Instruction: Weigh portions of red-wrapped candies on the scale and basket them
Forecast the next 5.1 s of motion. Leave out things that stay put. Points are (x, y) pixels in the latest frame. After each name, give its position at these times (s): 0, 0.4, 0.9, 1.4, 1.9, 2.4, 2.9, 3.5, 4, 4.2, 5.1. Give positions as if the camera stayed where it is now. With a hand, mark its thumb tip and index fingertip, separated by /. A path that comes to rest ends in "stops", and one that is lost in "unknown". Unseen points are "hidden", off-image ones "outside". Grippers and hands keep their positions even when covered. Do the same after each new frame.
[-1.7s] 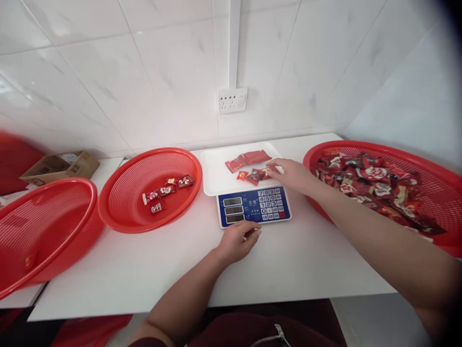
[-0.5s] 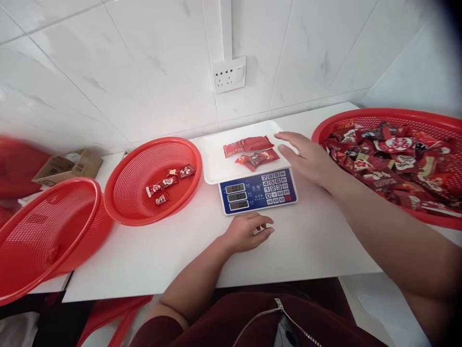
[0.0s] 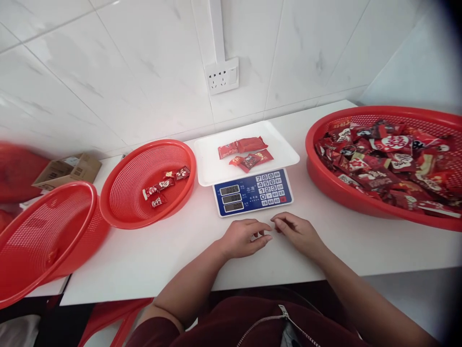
red plastic basket: (148, 183) (148, 183) (148, 183) (148, 183) (148, 183) (145, 182) (126, 174) (116, 176) stops
red plastic basket: (43, 241) (43, 241) (43, 241) (43, 241) (43, 241) (43, 241) (43, 241) (5, 248) (1, 263) outside (12, 297)
small orange-red candy: (236, 161) (236, 161) (236, 161) (265, 234) (274, 237) (270, 233) stops
left hand: (270, 240)/(273, 232) (267, 234)/(271, 229) (235, 162)/(240, 158) (257, 232)/(263, 232) (267, 239)/(273, 238) (182, 198)/(185, 192) (126, 206)/(124, 198) (89, 222)/(71, 220) (98, 220)/(80, 219) (104, 211)/(85, 204) (110, 210)/(98, 200)
right hand: (274, 220)/(271, 224) (273, 221)/(269, 224) (277, 226)/(271, 226) (274, 241)/(265, 222) (271, 238)/(267, 237) (270, 236)/(265, 233) stops

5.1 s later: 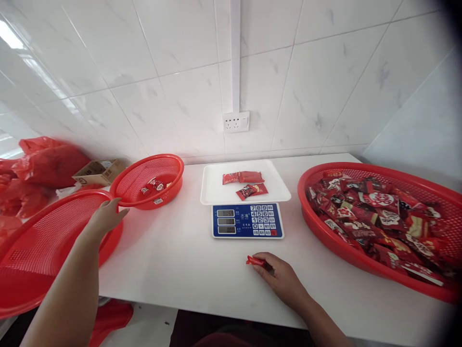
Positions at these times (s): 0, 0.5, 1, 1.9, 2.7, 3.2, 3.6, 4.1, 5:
red plastic basket: (52, 251) (100, 272) (144, 264) (152, 266) (152, 268) (152, 268) (152, 268) (152, 268) (148, 278)
shiny red candy packet: (231, 178) (231, 178) (231, 178) (231, 178) (233, 171) (197, 203) (157, 274) stops
plain red candy packet: (251, 176) (251, 176) (251, 176) (251, 176) (251, 176) (251, 176) (252, 177) (234, 195) (184, 245)
red packet with yellow print: (254, 191) (254, 191) (254, 191) (254, 191) (254, 191) (254, 191) (256, 189) (222, 190) (144, 193)
small dark silver candy: (247, 191) (247, 191) (247, 191) (247, 191) (247, 191) (247, 191) (246, 188) (216, 193) (141, 205)
left hand: (126, 207)/(120, 197) (153, 212)/(154, 191) (148, 206)/(135, 204) (146, 213)/(133, 214) (234, 175)/(237, 169) (201, 201)/(208, 201) (254, 197)/(253, 175) unknown

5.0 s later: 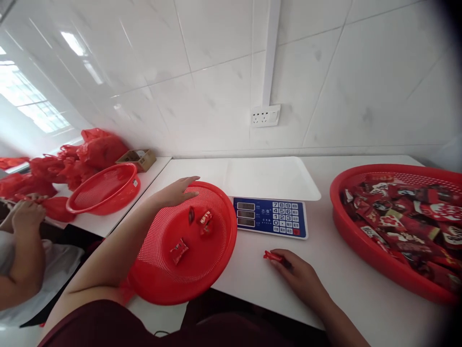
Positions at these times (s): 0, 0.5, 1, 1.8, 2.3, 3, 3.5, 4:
red plastic basket: (182, 241) (176, 234) (164, 185) (194, 171) stops
small orange-red candy: (273, 256) (275, 257) (274, 254) (260, 169) stops
left hand: (198, 194)/(201, 180) (171, 194)/(166, 191) (143, 188)/(133, 186) (275, 244)/(279, 244) (270, 239)/(274, 239) (268, 236)/(271, 236) stops
right hand: (273, 260)/(270, 255) (273, 261)/(271, 255) (274, 256)/(270, 250) (370, 224)/(369, 198) (453, 205)/(450, 201) (371, 176)/(364, 175) outside unknown

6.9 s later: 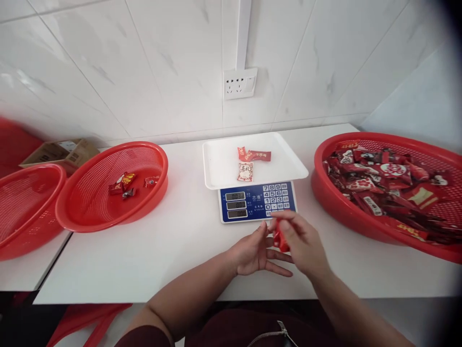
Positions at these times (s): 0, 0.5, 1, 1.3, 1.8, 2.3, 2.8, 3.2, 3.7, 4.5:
handful of red candies: (282, 238) (265, 244) (260, 241) (259, 237) (262, 243) (263, 238) stops
small square red candy: hidden hidden (277, 174) (264, 163) stops
large red packet with gold stripes: (422, 197) (422, 197) (422, 197) (422, 197) (422, 197) (422, 197) (422, 197) (422, 197) (461, 182) (255, 157)
left hand: (266, 221)/(288, 228) (261, 219)/(280, 240) (263, 225)/(273, 230) (256, 213)/(271, 226) (275, 230)/(273, 235) (270, 224)/(270, 228) (269, 223)/(271, 225) (271, 224)/(272, 225) (270, 223)/(270, 224) (270, 230)/(270, 228)
right hand: (281, 218)/(270, 216) (267, 230)/(260, 219) (273, 180)/(276, 157) (274, 188)/(274, 164) (329, 219)/(318, 201) (396, 194)/(389, 179) (408, 177)/(403, 163) (450, 173)/(441, 166) outside (303, 175)/(293, 170)

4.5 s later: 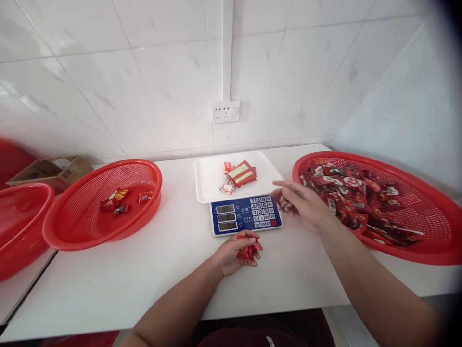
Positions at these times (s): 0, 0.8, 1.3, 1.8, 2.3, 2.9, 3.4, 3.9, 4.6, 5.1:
handful of red candies: (249, 249) (256, 248) (251, 241) (246, 238) (245, 240) (250, 244) stops
large red packet with gold stripes: (241, 173) (241, 173) (241, 173) (241, 173) (252, 162) hidden hidden (377, 210) stops
small dark red candy: (284, 203) (268, 240) (265, 236) (274, 187) (272, 152) hidden hidden (238, 181) (238, 181) hidden
maroon candy packet: hidden hidden hidden hidden hidden (326, 172) (279, 154) (283, 186) (274, 211) (240, 176)
red candy with white label: hidden hidden hidden (254, 234) (256, 237) (260, 240) (260, 242) (262, 245) stops
left hand: (257, 239)/(258, 237) (269, 254)/(262, 246) (263, 239)/(260, 235) (253, 231)/(254, 230) (255, 232)/(255, 230) (259, 236)/(259, 234) (258, 238)/(258, 236) (260, 240)/(256, 239) stops
right hand: (280, 187)/(273, 183) (271, 249)/(260, 236) (261, 236)/(255, 232) (261, 187)/(260, 179) (265, 154)/(264, 148) (327, 180)/(319, 176) (275, 153)/(271, 153) (270, 189)/(266, 181) (270, 218)/(266, 210) (259, 199)/(254, 190)

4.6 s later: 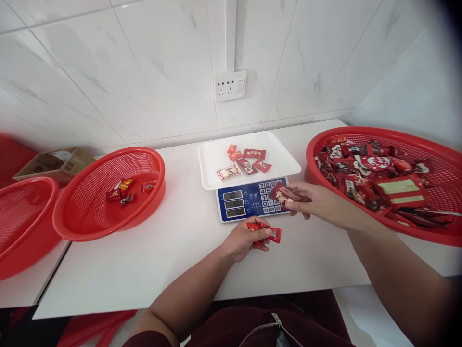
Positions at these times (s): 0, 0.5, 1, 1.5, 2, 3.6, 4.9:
handful of red candies: (261, 234) (260, 233) (260, 231) (258, 233) (265, 236) (294, 253) (291, 253)
maroon candy packet: (286, 197) (248, 160) stops
red candy with white label: (274, 234) (274, 234) (276, 234) (293, 215) (347, 185) hidden hidden
left hand: (274, 231)/(267, 228) (273, 230)/(265, 226) (277, 236)/(267, 229) (272, 233)/(271, 221) (273, 246)/(275, 223) (155, 208)/(143, 197) unknown
right hand: (282, 204)/(277, 196) (270, 184)/(264, 175) (275, 239)/(269, 237) (301, 220)/(292, 215) (349, 190)/(338, 184) (280, 232)/(273, 235) (276, 232)/(267, 231)

